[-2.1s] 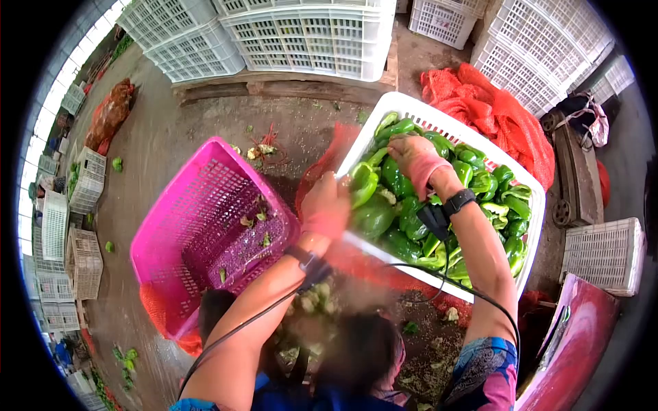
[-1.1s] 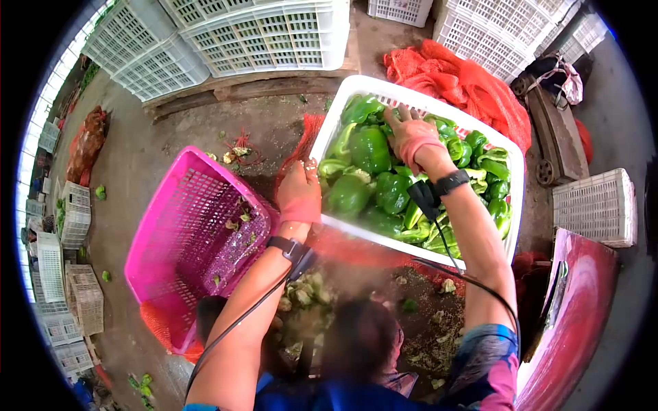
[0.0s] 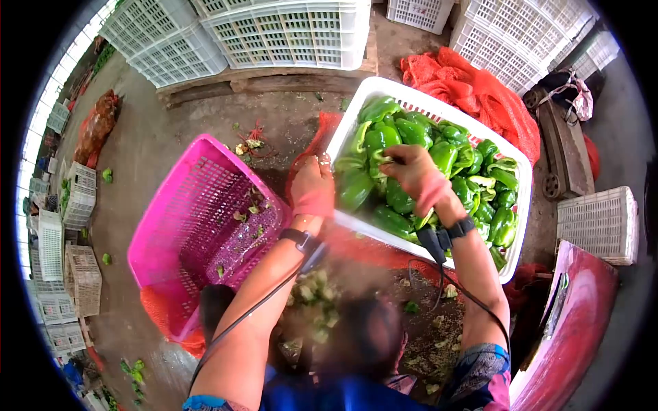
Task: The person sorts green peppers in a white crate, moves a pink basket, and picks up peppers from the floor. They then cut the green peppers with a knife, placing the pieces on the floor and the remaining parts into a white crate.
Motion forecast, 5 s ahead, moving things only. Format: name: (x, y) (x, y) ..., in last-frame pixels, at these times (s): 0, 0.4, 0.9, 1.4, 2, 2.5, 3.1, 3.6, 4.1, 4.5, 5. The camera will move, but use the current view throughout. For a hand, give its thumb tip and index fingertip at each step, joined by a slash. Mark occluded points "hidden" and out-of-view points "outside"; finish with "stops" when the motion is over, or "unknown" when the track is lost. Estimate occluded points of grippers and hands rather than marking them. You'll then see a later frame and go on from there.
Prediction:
green pepper piece with stem: (399, 190) (405, 192) (387, 235) hidden hidden hidden hidden hidden hidden hidden hidden
left hand: (323, 156)/(318, 162) (325, 154)/(317, 163) (325, 155)/(315, 158) (426, 276)/(431, 267) (403, 235)/(416, 211) (428, 214)/(437, 189) (451, 216)/(462, 180) (461, 198)/(459, 162) (462, 199)/(458, 161) (463, 198)/(459, 161) (466, 190)/(466, 156)
right hand: (381, 167)/(382, 154) (412, 181)/(408, 170) (381, 245)/(381, 227) (413, 286)/(418, 269) (429, 298)/(436, 279) (473, 244)/(469, 232) (457, 220)/(476, 190) (488, 188)/(487, 184) (501, 179)/(499, 175) (487, 178)/(488, 168) (489, 194)/(495, 169)

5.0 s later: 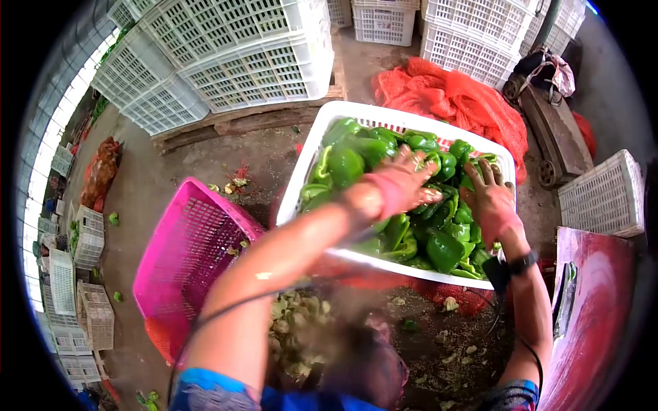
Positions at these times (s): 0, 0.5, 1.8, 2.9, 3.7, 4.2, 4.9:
pink plastic basket: (192, 262) (192, 262) (192, 262) (216, 269) (198, 258) (201, 244) (201, 244)
orange mesh bag: (159, 339) (159, 339) (159, 339) (159, 339) (159, 339) (171, 342) (183, 344)
left hand: (433, 195)/(430, 161) (370, 201)/(361, 176) (296, 192)/(294, 199) (223, 309)/(213, 292) (199, 277)/(196, 262) (251, 354)/(254, 331) (177, 377)/(174, 371)
right hand: (463, 196)/(467, 168) (451, 232)/(467, 225) (346, 187)/(355, 186) (358, 328)/(351, 315) (438, 368)/(464, 352) (442, 327)/(459, 308) (422, 337)/(424, 319)

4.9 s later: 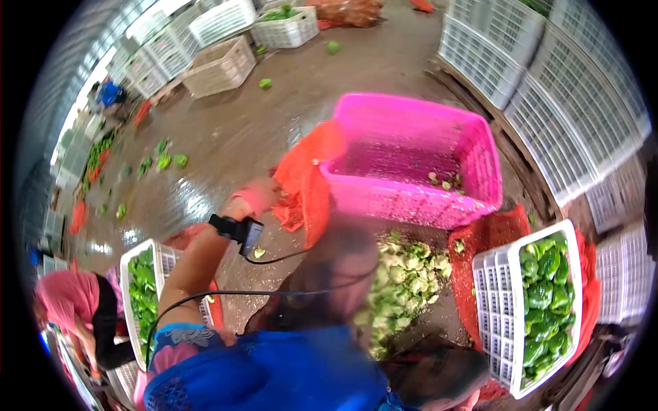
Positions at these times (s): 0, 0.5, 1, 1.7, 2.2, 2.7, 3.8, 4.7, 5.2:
large green bell pepper: (181, 160) (181, 160) (181, 160) (181, 160) (181, 160) (181, 160) (181, 160) (178, 162) (146, 169)

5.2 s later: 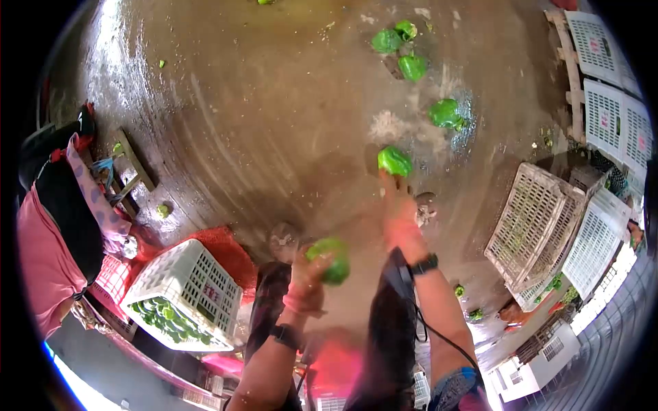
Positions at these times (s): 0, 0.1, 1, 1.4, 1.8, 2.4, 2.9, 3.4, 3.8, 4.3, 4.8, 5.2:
large green bell pepper: (329, 261) (335, 253) (431, 224) (392, 197) (409, 157) (405, 114) (434, 77) (373, 37) outside outside outside (346, 36)
light green bell pepper: (394, 161) (387, 158) (423, 171) (382, 150) (406, 119) (387, 76) (417, 59) (357, 31) outside outside outside (280, 8)
green bell pepper: (444, 113) (444, 113) (444, 113) (443, 109) (440, 96) (390, 91) (491, 53) outside outside outside outside hidden
small green bell pepper: (412, 68) (412, 68) (412, 68) (412, 68) (412, 68) (403, 72) (464, 41) outside outside outside outside outside
left hand: (326, 255)/(324, 241) (333, 248)/(331, 236) (429, 164)/(446, 170) (390, 121)/(415, 133) (375, 88)/(404, 97) (340, 57)/(351, 67) (365, 22)/(426, 31) (316, 6)/(342, 9) outside outside outside (148, 64)/outside
right hand: (370, 212)/(372, 177) (379, 185)/(385, 149) (525, 133)/(523, 113) (433, 111)/(447, 106) (437, 88)/(440, 78) (394, 92)/(387, 69) (478, 40)/(450, 22) outside outside outside outside unknown

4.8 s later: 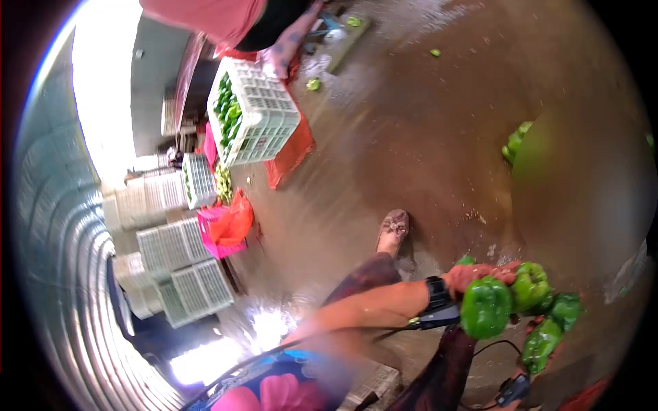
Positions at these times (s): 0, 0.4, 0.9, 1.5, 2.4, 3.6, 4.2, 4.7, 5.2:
large green bell pepper: (486, 307) (219, 303) (161, 279) (131, 249) (145, 224) (153, 204) (182, 181) (194, 186) (198, 181)
light green bell pepper: (528, 286) (257, 265) (166, 244) (135, 230) (154, 212) (158, 199) (187, 184) (199, 188) (202, 188)
green bell pepper: (542, 344) (419, 345) (137, 241) (131, 199) (143, 192) (151, 183) (184, 171) (204, 171) (200, 175)
small green bell pepper: (564, 310) (430, 260) (148, 211) (141, 197) (152, 189) (156, 188) (187, 180) (205, 181) (202, 184)
dark green bell pepper: (543, 303) (347, 276) (163, 239) (139, 219) (153, 202) (157, 191) (186, 176) (203, 179) (204, 180)
left hand: (509, 273)/(532, 266) (253, 272)/(270, 268) (172, 253)/(170, 247) (138, 241)/(137, 231) (152, 219)/(159, 211) (158, 204)/(160, 199) (187, 189)/(191, 183) (198, 188)/(202, 192) (201, 184)/(206, 185)
right hand: (553, 335)/(537, 320) (401, 313)/(406, 278) (122, 220)/(149, 192) (128, 199)/(141, 201) (138, 190)/(153, 185) (148, 189)/(156, 189) (181, 181)/(187, 186) (201, 180)/(202, 187) (195, 179)/(196, 186)

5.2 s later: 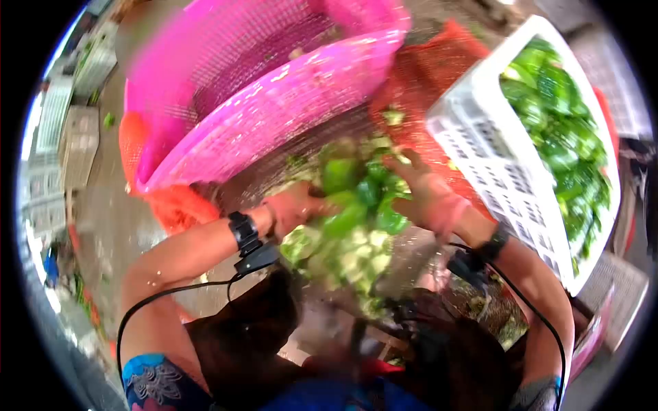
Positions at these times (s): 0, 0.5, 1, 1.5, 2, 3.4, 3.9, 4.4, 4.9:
knife with dark blade: (580, 341) (580, 341) (604, 328) (471, 215) (447, 230) (438, 216) (431, 220) (414, 223) (389, 206)
large green bell pepper: (344, 216) (374, 246) (404, 298) (406, 260) (436, 224) (408, 261) stops
green bell pepper: (392, 214) (439, 186) stops
dark green bell pepper: (370, 192) (370, 192) (370, 192) (370, 192) (370, 192) (370, 192) (377, 190) (382, 200) (382, 213)
left hand: (331, 210)/(332, 196) (356, 228)/(364, 197) (393, 277)/(390, 248) (412, 259)/(384, 229) (425, 231)/(409, 193) (356, 195)/(360, 179) (383, 201)/(364, 178) (378, 206)/(376, 189) (372, 220)/(373, 205)
right hand: (395, 200)/(390, 153) (573, 357)/(590, 352) (566, 381)/(591, 361) (476, 268)/(481, 251) (459, 275)/(465, 261) (447, 262)/(452, 251) (440, 265)/(444, 252) (429, 264)/(437, 257) (408, 245)/(416, 241)

